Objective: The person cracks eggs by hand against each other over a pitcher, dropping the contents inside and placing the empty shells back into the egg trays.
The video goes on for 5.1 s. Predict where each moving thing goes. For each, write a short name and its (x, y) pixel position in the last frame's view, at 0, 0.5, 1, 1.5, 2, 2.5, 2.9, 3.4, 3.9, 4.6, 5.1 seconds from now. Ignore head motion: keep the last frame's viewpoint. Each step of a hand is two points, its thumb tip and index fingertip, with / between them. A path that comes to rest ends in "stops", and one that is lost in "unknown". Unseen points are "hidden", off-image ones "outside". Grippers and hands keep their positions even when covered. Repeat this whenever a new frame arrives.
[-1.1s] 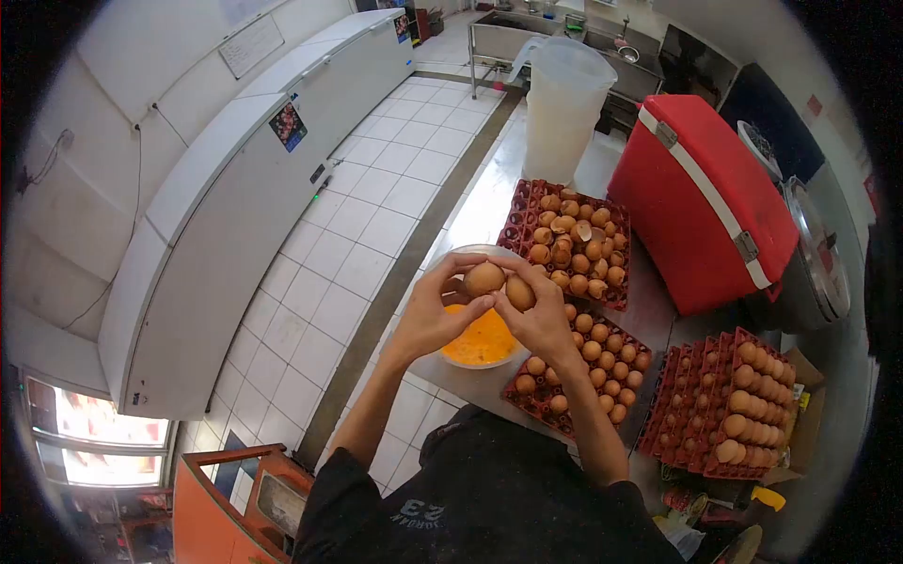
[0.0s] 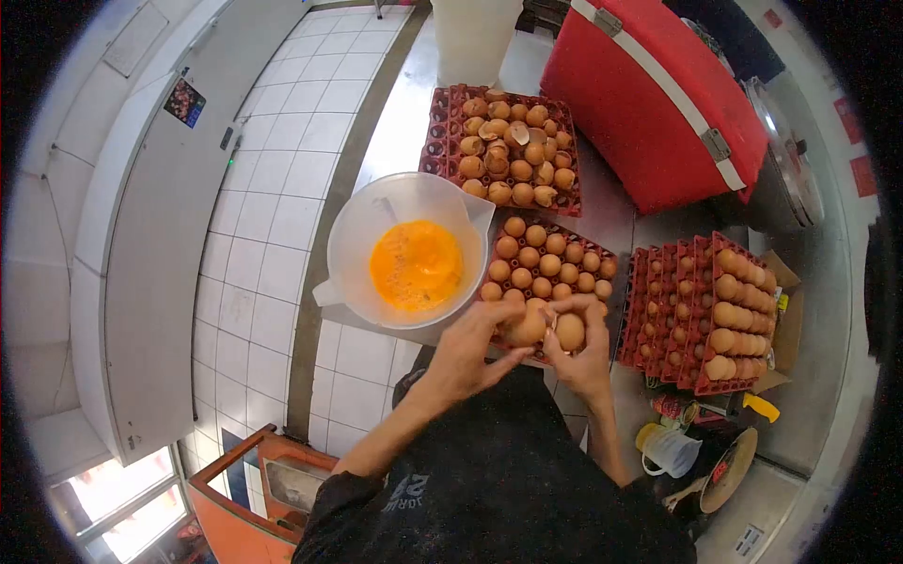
brown egg: (569, 331) (559, 321) (549, 297) (487, 257) (457, 245) (455, 251) (441, 257) (523, 301) (542, 325) (555, 325) (563, 304)
brown egg: hidden hidden (486, 338) (428, 263) (412, 251) (408, 240) (407, 247) (485, 291) (497, 314) (492, 319) (489, 322)
brown egg: (491, 292) (491, 292) (491, 292) (491, 292) (491, 292) (491, 292) (491, 292) (491, 292) (491, 292) (509, 296) (533, 303)
left hand: (521, 346)/(518, 303) (489, 326)/(488, 298) (490, 325)/(496, 292) (453, 279)/(404, 236) (419, 259)/(389, 214) (408, 249)/(393, 204) (406, 259)/(403, 219) (473, 308)/(481, 273) (496, 316)/(487, 294) (506, 305)/(493, 280) (556, 322)/(516, 280)
right hand: (545, 330)/(552, 302) (542, 311)/(550, 301) (555, 277)/(543, 274) (518, 238)/(484, 213) (452, 238)/(433, 216) (423, 254)/(422, 210) (419, 257)/(419, 217) (498, 292)/(494, 254) (529, 322)/(530, 292) (541, 310)/(546, 313) (578, 286)/(559, 275)

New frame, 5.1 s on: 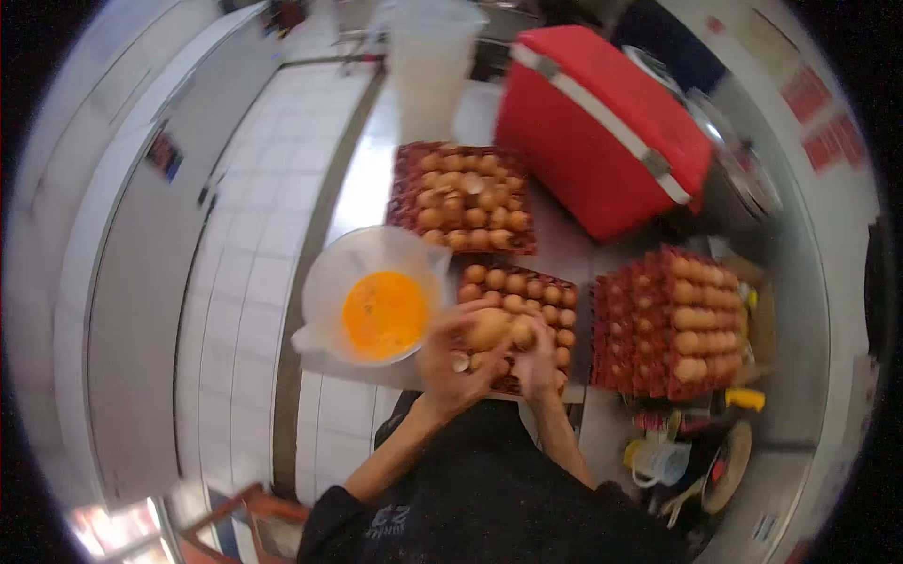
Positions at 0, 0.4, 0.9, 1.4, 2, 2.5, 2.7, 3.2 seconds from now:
brown egg: (522, 333) (448, 301) (430, 316) (399, 303) (511, 351) (560, 347) (556, 349) (551, 340)
brown egg: (487, 329) (414, 308) (392, 310) (359, 299) (478, 354) hidden hidden hidden
left hand: (509, 343)/(468, 309) (427, 318)/(384, 307) (388, 305)/(376, 279) (356, 307)/(355, 276) (486, 359)/(482, 331) (494, 343)/(493, 329) (488, 336)/(487, 322) (497, 340)/(495, 315)
right hand: (534, 314)/(516, 307) (455, 296)/(436, 276) (412, 321)/(403, 280) (385, 302)/(374, 273) (486, 354)/(490, 331) (550, 335)/(555, 332) (543, 336)/(546, 336) (541, 328)/(540, 332)

